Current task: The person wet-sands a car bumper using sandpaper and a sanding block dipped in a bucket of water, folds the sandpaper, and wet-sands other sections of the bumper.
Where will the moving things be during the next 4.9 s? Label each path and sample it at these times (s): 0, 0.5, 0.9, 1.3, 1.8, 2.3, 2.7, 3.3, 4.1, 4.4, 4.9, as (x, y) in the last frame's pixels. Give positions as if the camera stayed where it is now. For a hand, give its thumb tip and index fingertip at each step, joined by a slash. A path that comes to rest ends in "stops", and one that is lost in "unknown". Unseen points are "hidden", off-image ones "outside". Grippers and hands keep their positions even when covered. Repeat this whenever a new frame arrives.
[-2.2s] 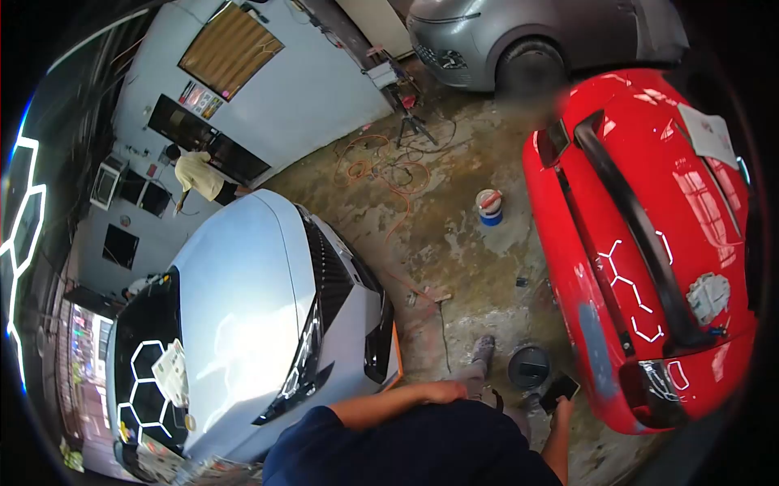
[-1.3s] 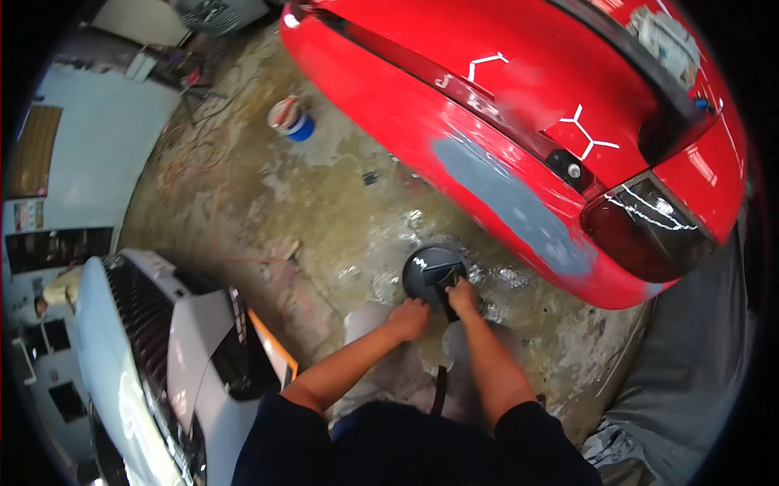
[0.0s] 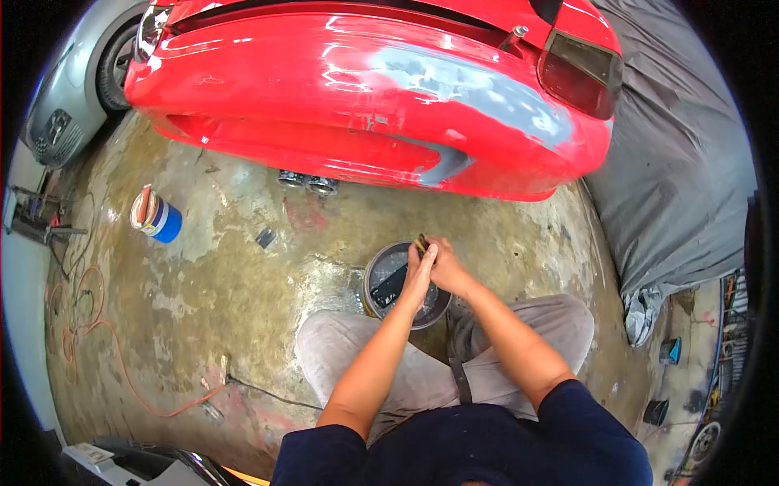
black sandpaper with yellow sanding pad: (422, 247) (420, 246) (416, 210) (443, 185) (441, 177) (441, 185) (439, 183) (436, 177) (433, 188) (430, 180) (437, 183)
left hand: (430, 245)/(426, 238) (407, 229)/(425, 224) (422, 208)/(415, 197) (443, 191)/(440, 174) (448, 180)/(443, 174) (438, 193)/(437, 175) (439, 184)/(440, 173) (437, 180)/(437, 177) (433, 189)/(434, 178) (442, 177)/(436, 177) (443, 175)/(438, 178)
right hand: (422, 261)/(424, 240) (479, 178)/(466, 145) (504, 40)/outside (514, 40)/outside (515, 12)/outside (524, 17)/outside (524, 27)/outside (524, 25)/outside (524, 30)/outside (523, 30)/outside (529, 32)/outside

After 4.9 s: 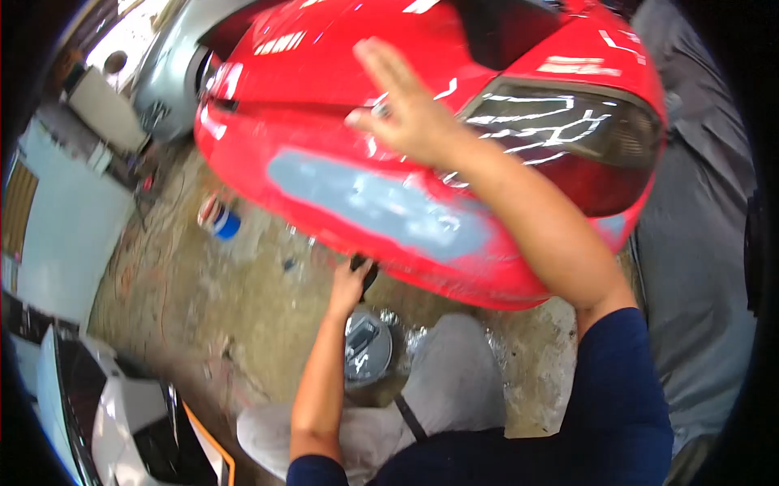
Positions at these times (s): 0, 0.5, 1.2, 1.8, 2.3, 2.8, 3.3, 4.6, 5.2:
right hand: (354, 119)/(362, 48) (344, 124)/(354, 54) (348, 125)/(351, 58) (343, 128)/(350, 60) (348, 126)/(354, 57) (361, 119)/(362, 56) (366, 104)/(366, 51) (350, 126)/(356, 57) (355, 125)/(362, 58)

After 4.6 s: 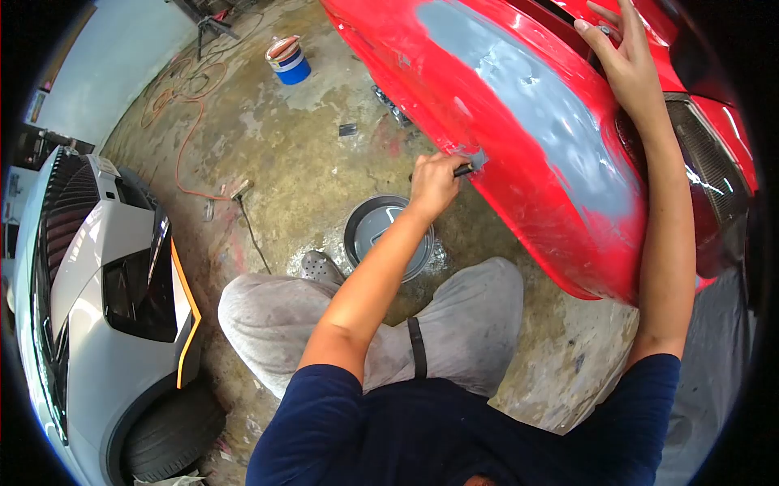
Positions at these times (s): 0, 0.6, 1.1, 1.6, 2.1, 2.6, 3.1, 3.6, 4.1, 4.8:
right hand: (585, 22)/outside (588, 25)/outside (588, 25)/outside (588, 25)/outside (588, 26)/outside (579, 26)/outside (586, 22)/outside (582, 21)/outside (584, 26)/outside (567, 22)/outside

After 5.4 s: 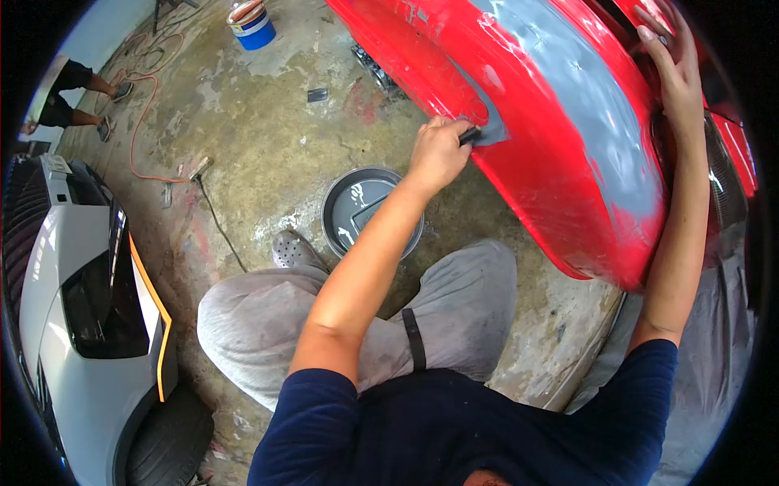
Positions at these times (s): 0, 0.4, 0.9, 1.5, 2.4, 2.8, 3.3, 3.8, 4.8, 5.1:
black sandpaper with yellow sanding pad: (469, 136) (463, 138) (481, 133) (477, 142) (475, 138) (398, 202) (392, 218) (489, 155) (486, 157) (478, 152)
left hand: (469, 142)/(472, 129) (466, 143)/(470, 129) (486, 142)/(488, 125) (480, 156)/(485, 139) (479, 156)/(488, 140) (392, 210)/(392, 200) (402, 209)/(391, 195) (505, 169)/(476, 145) (496, 150)/(473, 140) (492, 146)/(474, 139)

